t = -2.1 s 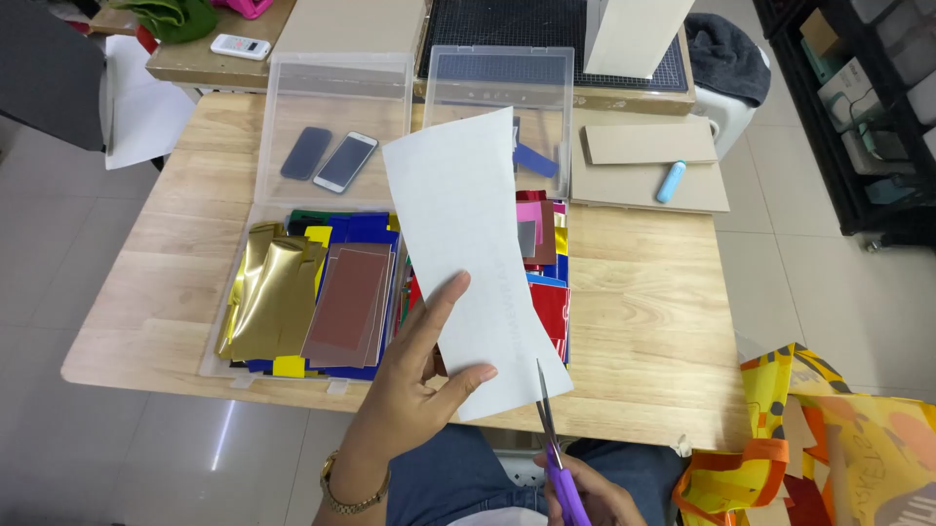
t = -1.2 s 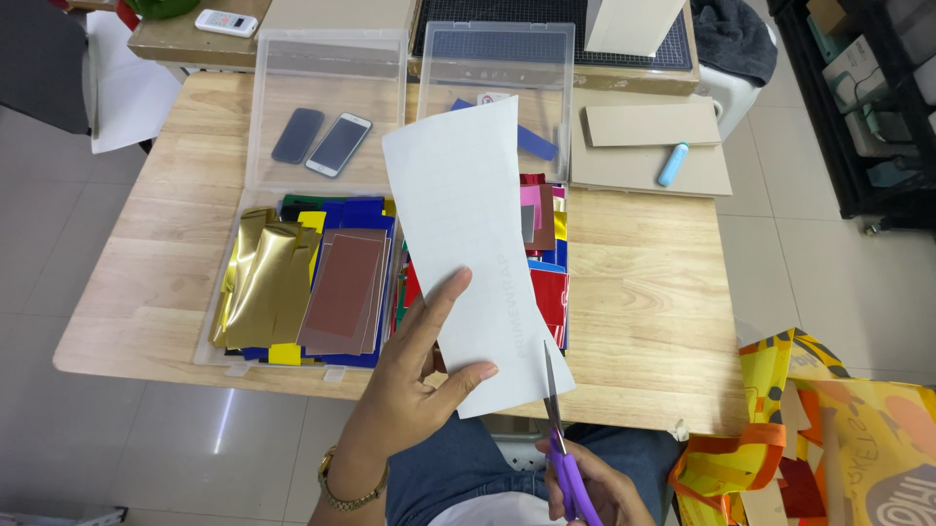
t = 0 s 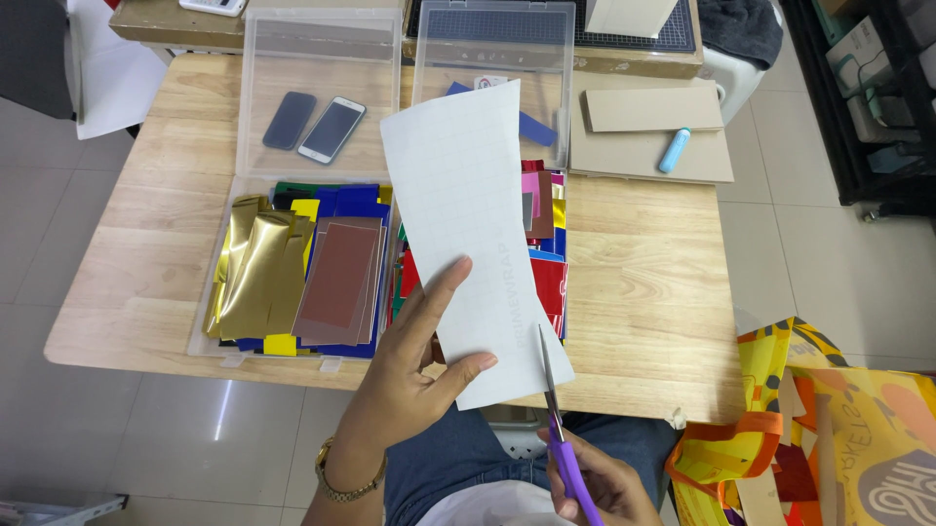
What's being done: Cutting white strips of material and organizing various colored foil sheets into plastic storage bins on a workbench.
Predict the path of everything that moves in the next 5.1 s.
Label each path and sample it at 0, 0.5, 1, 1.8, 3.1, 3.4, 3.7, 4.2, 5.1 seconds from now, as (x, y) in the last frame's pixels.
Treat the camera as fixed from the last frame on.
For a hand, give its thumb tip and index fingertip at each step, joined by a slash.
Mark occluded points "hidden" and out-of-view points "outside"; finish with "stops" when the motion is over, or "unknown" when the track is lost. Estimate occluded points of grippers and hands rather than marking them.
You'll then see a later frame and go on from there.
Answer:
purple-handled scissors: (556, 424) (555, 423) (576, 429) (571, 426) (608, 357) (607, 367) (612, 376) (617, 384) (634, 366)
orange foil sheet with white backing: (471, 245) (469, 247) (518, 292) (514, 291) (601, 266) (587, 283) (605, 295) (607, 309) (620, 324)
left hand: (492, 361)/(463, 267) (491, 360)/(463, 266) (524, 392)/(509, 298) (523, 389)/(507, 296) (606, 338)/(584, 264) (584, 281)/(576, 237) (605, 299)/(597, 237) (606, 318)/(597, 252) (620, 335)/(621, 274)
right hand: (552, 506)/(540, 431) (550, 500)/(544, 432) (561, 490)/(552, 423) (557, 476)/(547, 413) (597, 396)/(596, 358) (601, 405)/(592, 366) (594, 416)/(593, 372) (609, 427)/(606, 380) (620, 405)/(620, 361)

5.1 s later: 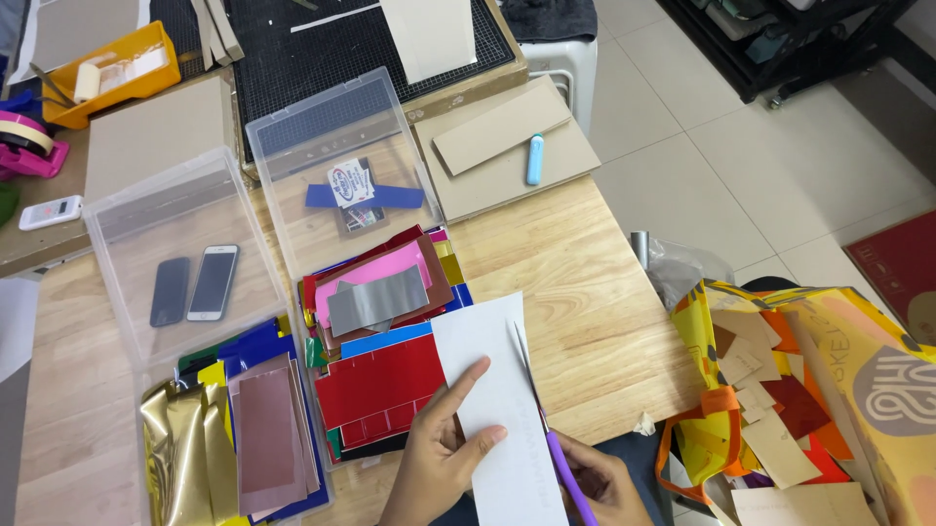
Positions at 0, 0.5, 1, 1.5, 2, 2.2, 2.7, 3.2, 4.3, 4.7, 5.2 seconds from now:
purple-handled scissors: (548, 431) (547, 420) (557, 408) (558, 408) (547, 378) (539, 414) (549, 505) (547, 464) outside (592, 499) (570, 490)
orange foil sheet with white backing: (497, 416) (502, 417) (516, 418) (518, 420) (486, 394) (466, 408) (456, 479) (450, 515) outside outside (412, 453)
left hand: (501, 429)/(482, 359) (507, 432)/(492, 362) (522, 438)/(507, 370) (523, 436)/(508, 368) (473, 388)/(487, 372) (455, 394)/(461, 364) (475, 471)/(411, 394) (480, 524)/(402, 434) outside/(422, 453) outside/(425, 438) (386, 506)/(419, 428)
right hand: (543, 488)/(538, 427) (541, 475)/(536, 420) (553, 462)/(545, 407) (552, 458)/(546, 405) (541, 408)/(535, 391) (547, 464)/(525, 422) outside/(536, 481) outside/(544, 502) outside/(535, 516) outside/(544, 518) outside/(539, 491)

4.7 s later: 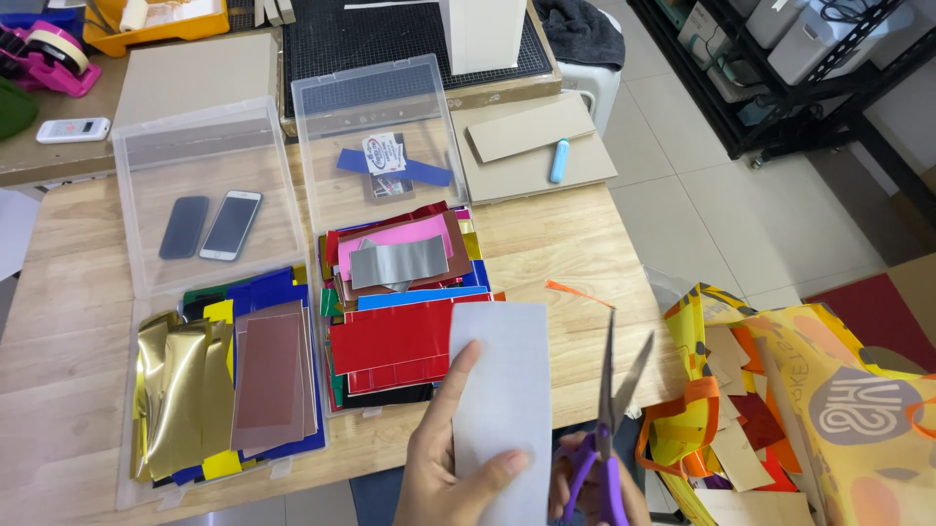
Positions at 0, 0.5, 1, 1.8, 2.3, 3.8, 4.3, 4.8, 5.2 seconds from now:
purple-handled scissors: (604, 430) (585, 418) (601, 441) (589, 488) (582, 487) (571, 470) (570, 454) (558, 386) (568, 378)
orange foil sheet with white backing: (502, 413) (465, 353) (488, 431) (473, 456) (467, 454) (468, 447) (477, 427) (462, 385) (361, 258)
left hand: (524, 451)/(478, 342) (440, 392)/(468, 339) (487, 410)/(480, 361) (493, 436)/(499, 381) (489, 437)/(496, 380) (495, 425)/(500, 375) (507, 398)/(510, 353) (484, 354)/(492, 320) (394, 249)/(417, 228)
right hand: (609, 456)/(557, 445) (551, 487)/(554, 422) (610, 494)/(564, 471) outside/(554, 516) outside/(550, 519) outside/(554, 505) (558, 513)/(552, 477) (544, 423)/(547, 405) (579, 405)/(581, 383)

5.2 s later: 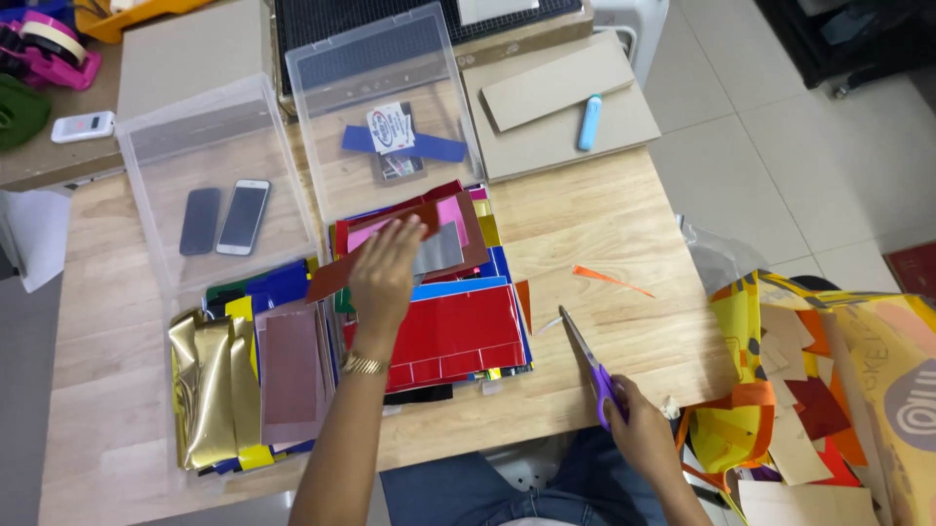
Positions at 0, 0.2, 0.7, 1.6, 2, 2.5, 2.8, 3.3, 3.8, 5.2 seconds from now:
purple-handled scissors: (597, 370) (602, 374) (599, 369) (662, 381) (646, 329) stops
orange foil sheet with white backing: (369, 253) (407, 236) (405, 225) stops
rose-pink foil strip with white grid backing: hidden hidden hidden hidden hidden hidden (832, 420) (687, 449) (553, 451) (556, 404)
triangular orange foil offcut: (524, 301) (524, 301) (524, 301) (592, 270) stops
left hand: (399, 247)/(420, 225) (429, 237)/(451, 217) (458, 248)/(449, 217) (630, 310)/(608, 270) (605, 382)/(586, 333) (596, 416)/(595, 375) (576, 431)/(581, 401) (643, 399)/(695, 445) (561, 386)/(564, 377) (508, 519)/(494, 404)
right hand: (607, 404)/(610, 378) (610, 411)/(616, 384) (605, 418)/(621, 373) (661, 413)/(674, 392) (616, 381)/(654, 347) (845, 422)/(854, 437) (866, 452)/(865, 456) outside outside (576, 425)/(583, 368)

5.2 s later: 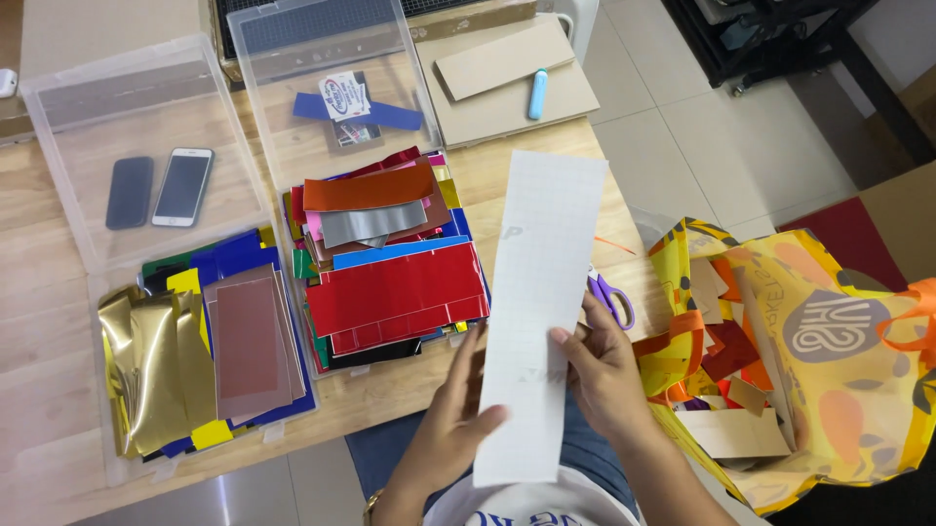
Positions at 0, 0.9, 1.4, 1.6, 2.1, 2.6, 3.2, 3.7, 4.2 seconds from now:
purple-handled scissors: (607, 295) (586, 294) (619, 312) (633, 317) (634, 306) (630, 309) (578, 346) (535, 417) (544, 424)
rose-pink foil strip with white grid backing: (537, 314) (402, 258) (396, 310) (397, 313) (401, 311) (399, 312) (303, 203) (336, 182) (393, 199)
left hand: (506, 404)/(479, 324) (372, 332)/(364, 298) (357, 339)/(380, 312) (356, 341)/(381, 311) (355, 345)/(384, 312) (353, 346)/(383, 313) (312, 270)/(245, 234) (419, 317)/(359, 272) (454, 326)/(396, 275)
right hand: (554, 333)/(556, 288) (595, 320)/(609, 299) (620, 348)/(631, 327) (627, 354)/(641, 334) (629, 343)/(641, 327) (622, 347)/(634, 322) (577, 390)/(558, 350) (550, 450)/(512, 430) (548, 495)/(524, 426)

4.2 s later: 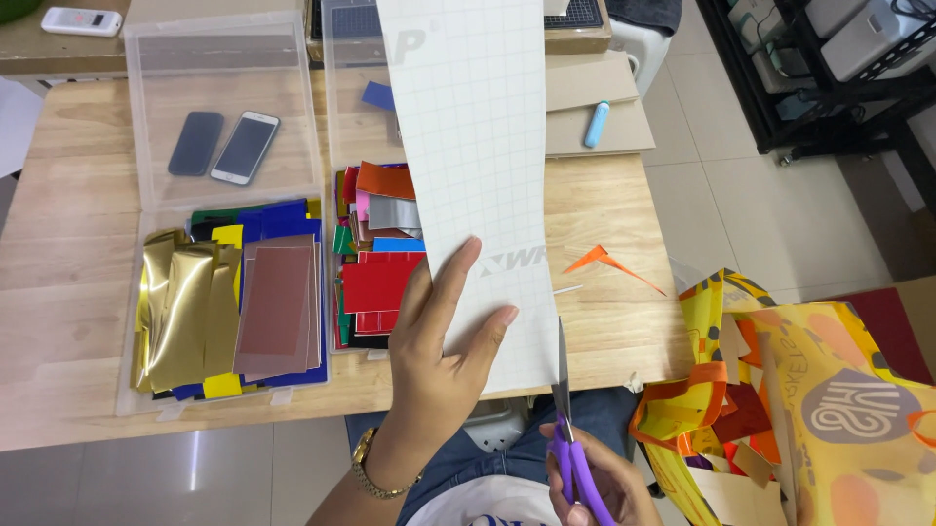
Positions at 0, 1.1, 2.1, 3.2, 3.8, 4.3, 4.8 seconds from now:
purple-handled scissors: (566, 431) (569, 439) (577, 437) (585, 426) (584, 420) (598, 407) (593, 413)
rose-pink foil strip with white grid backing: (480, 175) (471, 186) (506, 208) (526, 215) (522, 216) (548, 248) (556, 269)
left hand: (509, 309)/(469, 247) (506, 316)/(463, 257) (530, 343)/(489, 280) (549, 366)/(516, 303) (550, 369)/(517, 305) (566, 392)/(539, 326) (531, 348)/(529, 309)
right hand: (561, 500)/(543, 431) (558, 515)/(552, 436) (557, 505)/(552, 437) (557, 472)/(553, 408) (553, 469)/(560, 403) (569, 453)/(573, 394) (575, 461)/(574, 401)

